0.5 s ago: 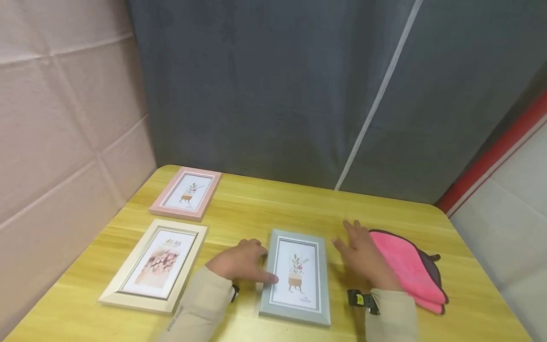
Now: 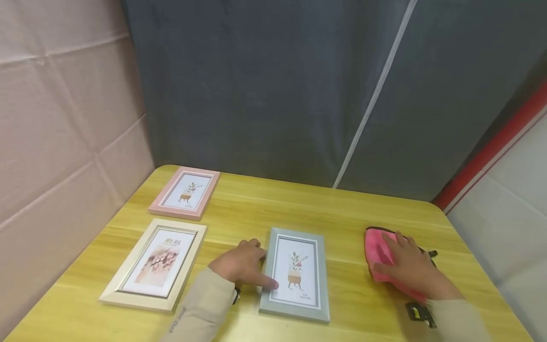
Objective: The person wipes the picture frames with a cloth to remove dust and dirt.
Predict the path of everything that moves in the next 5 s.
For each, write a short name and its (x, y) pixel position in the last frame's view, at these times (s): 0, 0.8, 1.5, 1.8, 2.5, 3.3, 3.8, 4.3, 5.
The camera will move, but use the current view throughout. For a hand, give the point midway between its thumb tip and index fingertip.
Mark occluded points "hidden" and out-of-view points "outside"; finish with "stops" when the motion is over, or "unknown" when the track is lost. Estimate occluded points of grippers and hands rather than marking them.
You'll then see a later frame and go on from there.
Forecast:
pink cloth with dark gray backing: (397, 260) (398, 258) (374, 245) (319, 250) (318, 289) (317, 250) (316, 249) (318, 279) (318, 275)
right hand: (379, 252) (380, 266) (372, 236) (325, 258) (307, 319) (312, 266) (315, 263) (313, 302) (308, 302)

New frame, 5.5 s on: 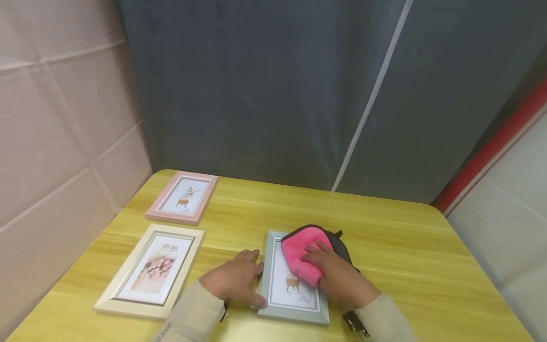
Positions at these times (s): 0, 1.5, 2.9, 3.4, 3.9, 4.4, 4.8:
pink cloth with dark gray backing: (314, 254) (311, 253) (311, 260) (311, 255) (313, 297) (310, 272) (309, 252)
right hand: (311, 267) (307, 265) (308, 276) (307, 269) (302, 325) (309, 288) (303, 264)

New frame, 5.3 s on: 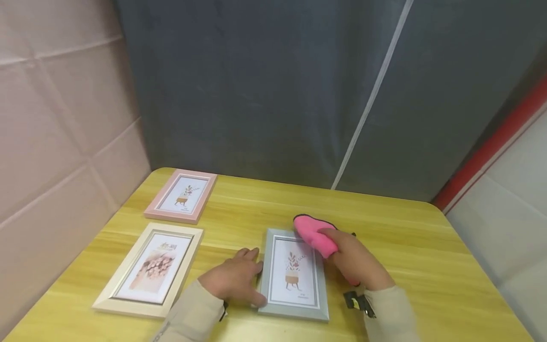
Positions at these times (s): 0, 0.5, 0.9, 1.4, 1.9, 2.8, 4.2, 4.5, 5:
pink cloth with dark gray backing: (320, 237) (336, 242) (324, 243) (300, 243) (300, 242) (320, 245) (326, 244) (313, 243) (301, 243)
right hand: (320, 244) (322, 248) (306, 253) (285, 260) (288, 260) (306, 262) (311, 257) (298, 259) (287, 260)

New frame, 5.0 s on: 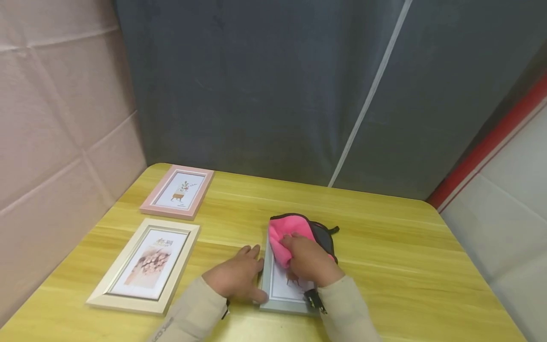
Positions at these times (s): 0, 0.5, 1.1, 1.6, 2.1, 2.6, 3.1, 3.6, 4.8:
pink cloth with dark gray backing: (297, 240) (323, 240) (300, 242) (312, 240) (319, 241) (298, 243) (299, 241) (291, 283) (290, 245)
right hand: (283, 256) (311, 256) (286, 263) (299, 260) (304, 257) (284, 259) (286, 261) (276, 303) (274, 256)

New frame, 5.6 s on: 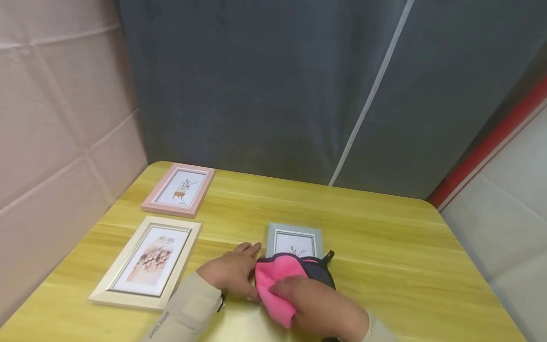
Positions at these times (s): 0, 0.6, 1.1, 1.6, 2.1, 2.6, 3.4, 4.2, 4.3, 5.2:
pink cloth with dark gray backing: (291, 284) (290, 256) (290, 243) (288, 270) (291, 276) (292, 243) (303, 265) (291, 288) (292, 288) (304, 286)
right hand: (275, 306) (274, 275) (272, 253) (276, 289) (271, 301) (275, 258) (295, 281) (272, 322) (273, 323) (291, 311)

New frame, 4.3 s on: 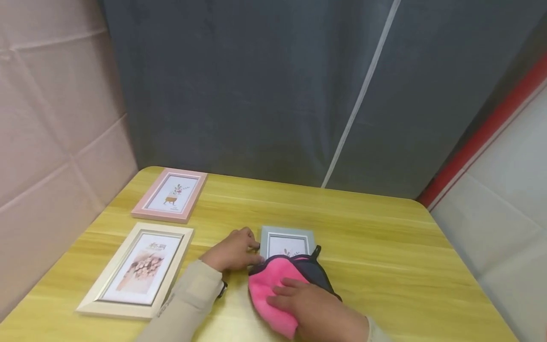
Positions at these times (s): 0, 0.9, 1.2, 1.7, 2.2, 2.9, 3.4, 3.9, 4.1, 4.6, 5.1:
pink cloth with dark gray backing: (286, 291) (298, 289) (285, 292) (303, 290) (299, 287) (296, 290) (307, 287) (361, 253) (385, 249) stops
left hand: (260, 258) (261, 258) (261, 257) (261, 258) (261, 258) (261, 258) (261, 258) (260, 258) (260, 257) (271, 272) (267, 290)
right hand: (268, 327) (285, 314) (272, 325) (289, 319) (286, 311) (282, 320) (297, 312) (345, 264) (370, 260) (378, 259) (376, 259)

